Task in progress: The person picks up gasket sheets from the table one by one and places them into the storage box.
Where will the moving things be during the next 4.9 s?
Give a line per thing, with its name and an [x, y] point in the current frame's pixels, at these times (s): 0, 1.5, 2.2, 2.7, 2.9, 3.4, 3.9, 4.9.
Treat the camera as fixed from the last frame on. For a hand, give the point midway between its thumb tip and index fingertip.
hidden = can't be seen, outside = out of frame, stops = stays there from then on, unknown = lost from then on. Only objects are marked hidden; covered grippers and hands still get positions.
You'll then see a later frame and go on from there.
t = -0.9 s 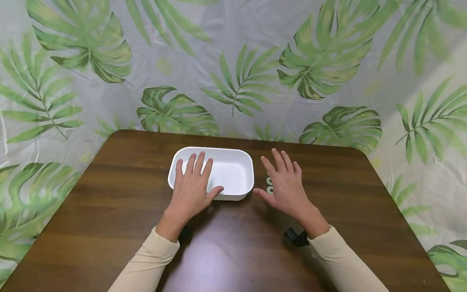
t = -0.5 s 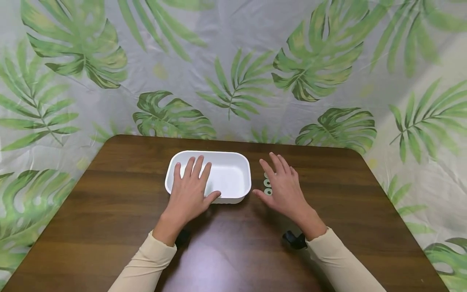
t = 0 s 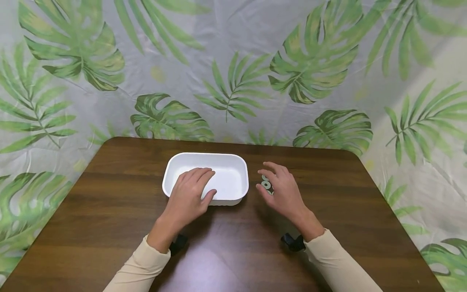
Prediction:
left hand: [218, 181] [175, 181] [177, 181] [178, 181] stops
right hand: [260, 178] [283, 174] [294, 171] [289, 174] stops

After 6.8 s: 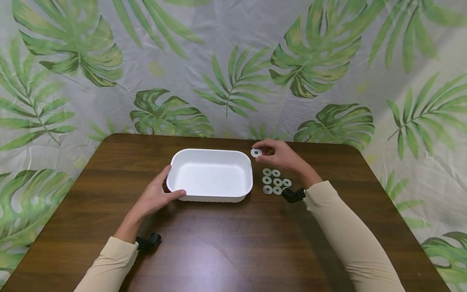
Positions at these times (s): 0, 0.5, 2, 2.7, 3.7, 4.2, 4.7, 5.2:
silver metal washer: [256, 152] [243, 150] [210, 167] [210, 181] stops
right hand: [257, 153] [244, 152] [212, 169] [222, 155] [284, 171] [291, 180] stops

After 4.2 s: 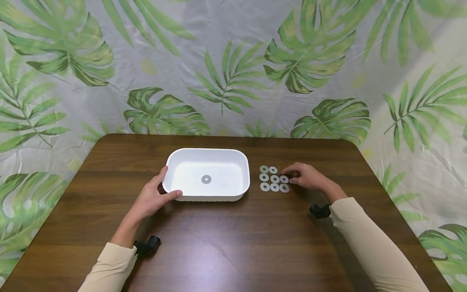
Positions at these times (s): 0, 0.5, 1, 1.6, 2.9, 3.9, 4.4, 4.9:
silver metal washer: [285, 179] [285, 179] [285, 178] [283, 180] [285, 177] [257, 156] [232, 157] [220, 160]
right hand: [288, 177] [286, 179] [287, 178] [284, 180] [287, 177] [257, 158] [234, 158] [221, 162]

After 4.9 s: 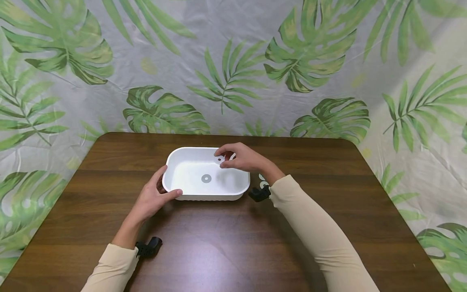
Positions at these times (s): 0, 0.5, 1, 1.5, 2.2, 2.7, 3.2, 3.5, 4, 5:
silver metal washer: [220, 159] [217, 161] [217, 162] [217, 178] stops
right hand: [221, 161] [218, 162] [219, 162] [223, 157] [277, 172] [286, 184] [287, 186] stops

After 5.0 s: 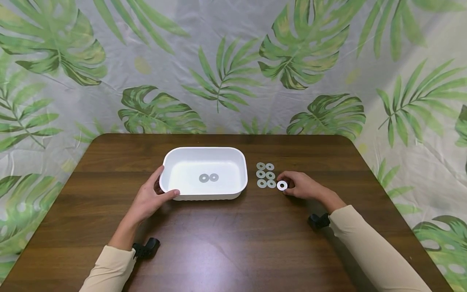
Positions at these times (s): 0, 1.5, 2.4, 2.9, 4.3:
silver metal washer: [282, 186] [268, 159] [229, 151] [209, 155] [211, 172]
right hand: [283, 186] [269, 161] [229, 153] [210, 157] [222, 153]

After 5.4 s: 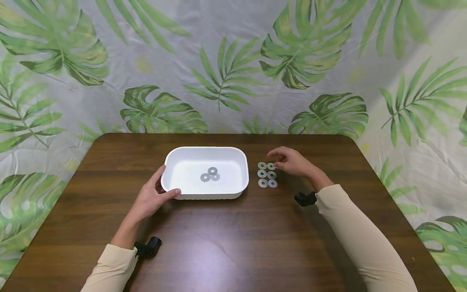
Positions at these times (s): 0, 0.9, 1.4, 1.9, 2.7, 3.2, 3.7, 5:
silver metal washer: [271, 166] [271, 166] [271, 166] [273, 164] [274, 165] [272, 161] [265, 159] [225, 165]
right hand: [274, 160] [273, 164] [273, 165] [275, 164] [275, 165] [273, 163] [266, 161] [228, 166]

